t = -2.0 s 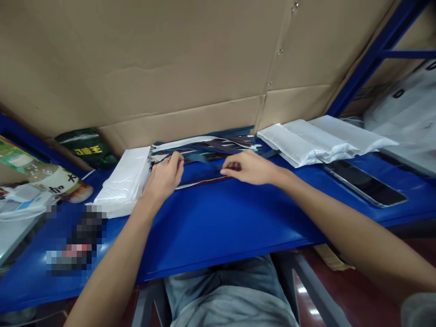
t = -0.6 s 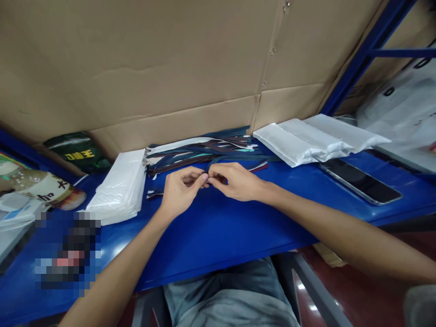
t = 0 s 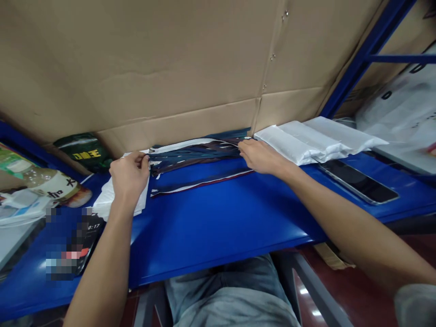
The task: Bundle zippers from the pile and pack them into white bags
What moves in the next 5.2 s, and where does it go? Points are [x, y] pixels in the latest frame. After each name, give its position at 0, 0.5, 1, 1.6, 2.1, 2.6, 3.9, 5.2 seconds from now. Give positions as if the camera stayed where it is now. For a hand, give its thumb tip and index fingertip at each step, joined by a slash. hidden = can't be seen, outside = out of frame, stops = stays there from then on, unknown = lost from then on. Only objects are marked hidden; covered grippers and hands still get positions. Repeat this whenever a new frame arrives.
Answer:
teal zipper: [194, 153] [201, 166] [209, 182] [202, 173] [207, 162] [211, 177] [206, 180] [206, 180]
right hand: [243, 153]/[243, 156] [231, 166]/[231, 169] [214, 189]/[211, 192] [223, 172]/[222, 177] [267, 151]/[267, 155] [268, 160]/[271, 162] [250, 162]/[249, 163] [231, 166]/[229, 167]

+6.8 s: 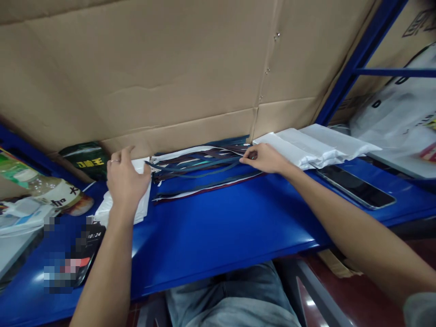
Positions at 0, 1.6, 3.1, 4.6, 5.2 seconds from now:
teal zipper: [201, 173] [213, 176] [209, 184] stops
left hand: [149, 163]/[138, 149] [156, 192]/[152, 194] unknown
right hand: [244, 159]/[244, 161] [272, 166]/[268, 161] [272, 163]/[262, 166] [272, 167]/[264, 168] [268, 169]/[266, 169]

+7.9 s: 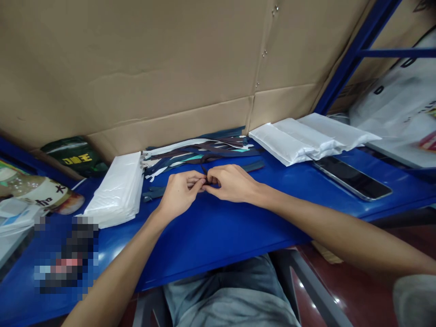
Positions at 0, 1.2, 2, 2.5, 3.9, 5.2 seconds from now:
dark brown zipper: [205, 175] [199, 147] [201, 173] [203, 154] [207, 181] [207, 181]
dark brown zipper: hidden hidden hidden hidden [201, 149] [207, 167]
right hand: [207, 186]/[214, 186] [253, 133]/[250, 134] [210, 180]/[203, 177] [270, 142]/[265, 138] [241, 162]/[247, 159] [220, 164]/[221, 168]

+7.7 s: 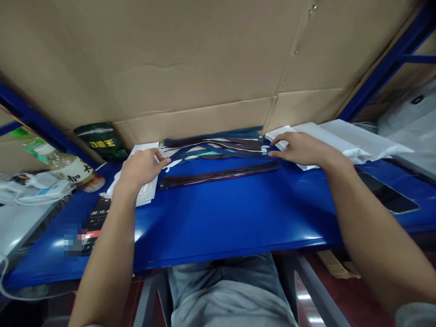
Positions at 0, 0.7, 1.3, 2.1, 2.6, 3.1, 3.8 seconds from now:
dark brown zipper: [211, 143] [212, 141] [211, 143] [221, 154] [222, 166] [221, 164] [203, 142]
left hand: [168, 161]/[160, 162] [167, 142]/[167, 142] [161, 136]/[161, 136] [211, 163]/[212, 163] [226, 177]/[222, 167] [223, 172]/[222, 169] [146, 142]/[148, 139]
right hand: [269, 154]/[270, 146] [260, 157]/[260, 155] [251, 166]/[250, 166] [228, 174]/[223, 172] [224, 173]/[224, 177] [225, 174]/[224, 178] unknown

